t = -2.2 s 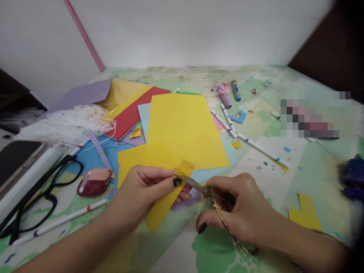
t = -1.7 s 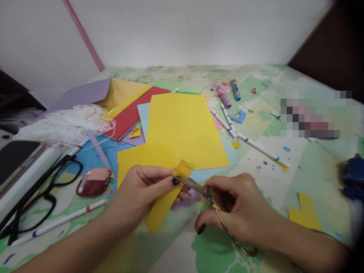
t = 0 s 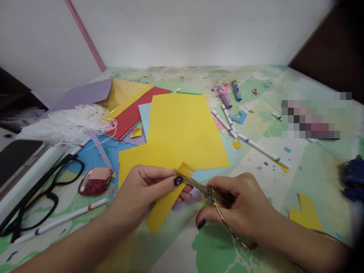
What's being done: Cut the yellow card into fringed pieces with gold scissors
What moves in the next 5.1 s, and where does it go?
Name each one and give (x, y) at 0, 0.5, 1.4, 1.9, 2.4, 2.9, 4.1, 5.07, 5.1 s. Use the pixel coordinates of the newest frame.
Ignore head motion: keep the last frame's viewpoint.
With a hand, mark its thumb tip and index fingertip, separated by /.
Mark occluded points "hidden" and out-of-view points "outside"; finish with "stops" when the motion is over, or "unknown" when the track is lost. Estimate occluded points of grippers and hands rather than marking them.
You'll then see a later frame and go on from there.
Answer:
gold scissors: (213, 198) (216, 206) (209, 208) stops
yellow card strip with fringed end: (169, 199) (165, 204) (159, 210) stops
left hand: (181, 180)/(187, 180) (182, 179)/(187, 185) (179, 180)/(185, 189) (178, 180)/(185, 190) (180, 178)/(185, 188) stops
right hand: (193, 219)/(218, 211) (201, 227)/(217, 223) (194, 225)/(211, 222) (192, 223)/(210, 221) (191, 222)/(210, 222) (193, 225)/(208, 221) (191, 225)/(210, 221) (197, 226)/(209, 222) (198, 227)/(210, 221)

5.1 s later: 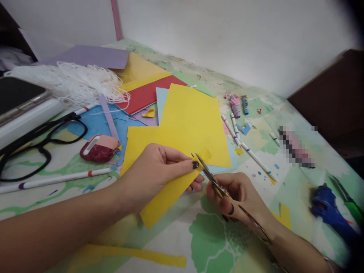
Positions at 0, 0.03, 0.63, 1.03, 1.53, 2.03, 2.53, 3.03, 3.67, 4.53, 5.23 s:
right hand: (219, 205)/(216, 208) (219, 205)/(217, 208) (213, 203)/(217, 207) (209, 203)/(216, 208) (203, 206)/(214, 206) (205, 205)/(213, 208) (215, 200)/(216, 204) (220, 203)/(214, 204) (209, 200)/(213, 205) (219, 206)/(213, 205) (207, 201)/(213, 206)

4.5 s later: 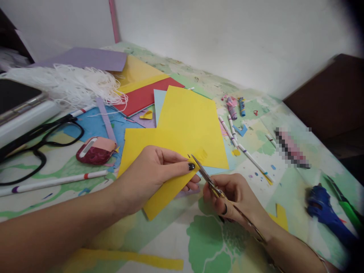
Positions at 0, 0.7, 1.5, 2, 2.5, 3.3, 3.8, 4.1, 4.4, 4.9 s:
right hand: (215, 207)/(210, 207) (203, 203)/(210, 207) (216, 206)/(211, 208) (209, 205)/(210, 208) (198, 208)/(209, 210) (208, 206)/(206, 208) (199, 210)/(206, 210) (199, 209)/(205, 210) (207, 204)/(207, 205) (216, 216)/(213, 209)

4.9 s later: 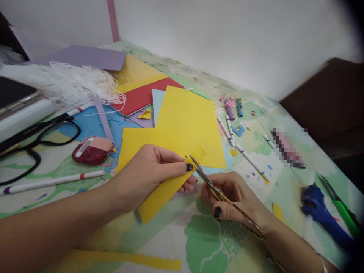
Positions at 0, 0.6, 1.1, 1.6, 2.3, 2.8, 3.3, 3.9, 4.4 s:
right hand: (213, 215)/(210, 208) (212, 207)/(215, 210) (198, 205)/(210, 209) (195, 201)/(207, 207) (200, 208)/(213, 211) (196, 202)/(206, 209) (194, 199)/(211, 206) (199, 206)/(208, 209) (194, 202)/(208, 208)

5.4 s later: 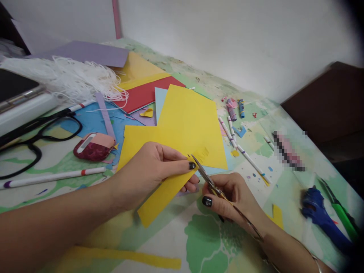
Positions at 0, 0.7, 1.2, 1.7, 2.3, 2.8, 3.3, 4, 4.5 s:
right hand: (201, 205)/(209, 208) (198, 198)/(212, 207) (195, 195)/(213, 205) (196, 196)/(216, 206) (199, 203)/(211, 205) (200, 206)/(210, 206) (197, 198)/(212, 205) (201, 209)/(210, 206) (196, 198)/(214, 206)

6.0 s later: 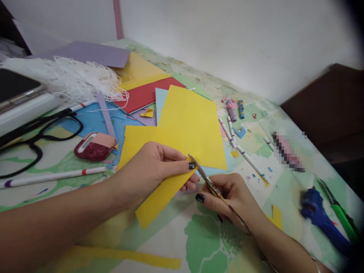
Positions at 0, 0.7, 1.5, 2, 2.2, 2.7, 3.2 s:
gold scissors: (219, 194) (220, 194) (220, 194) (238, 182) (251, 168) (238, 177) (232, 180)
yellow card strip with fringed end: (171, 187) (172, 186) (173, 182) (172, 170) (179, 180) (185, 196) (185, 195)
left hand: (197, 165)/(199, 175) (198, 164)/(200, 171) (197, 164)/(199, 169) (191, 153)/(191, 157) (198, 168)/(198, 177) (205, 186)/(203, 191) (205, 184)/(204, 190)
right hand: (195, 200)/(217, 206) (198, 205)/(213, 207) (196, 198)/(213, 205) (223, 183)/(227, 195) (231, 166)/(231, 172) (215, 184)/(225, 180) (211, 185)/(223, 183)

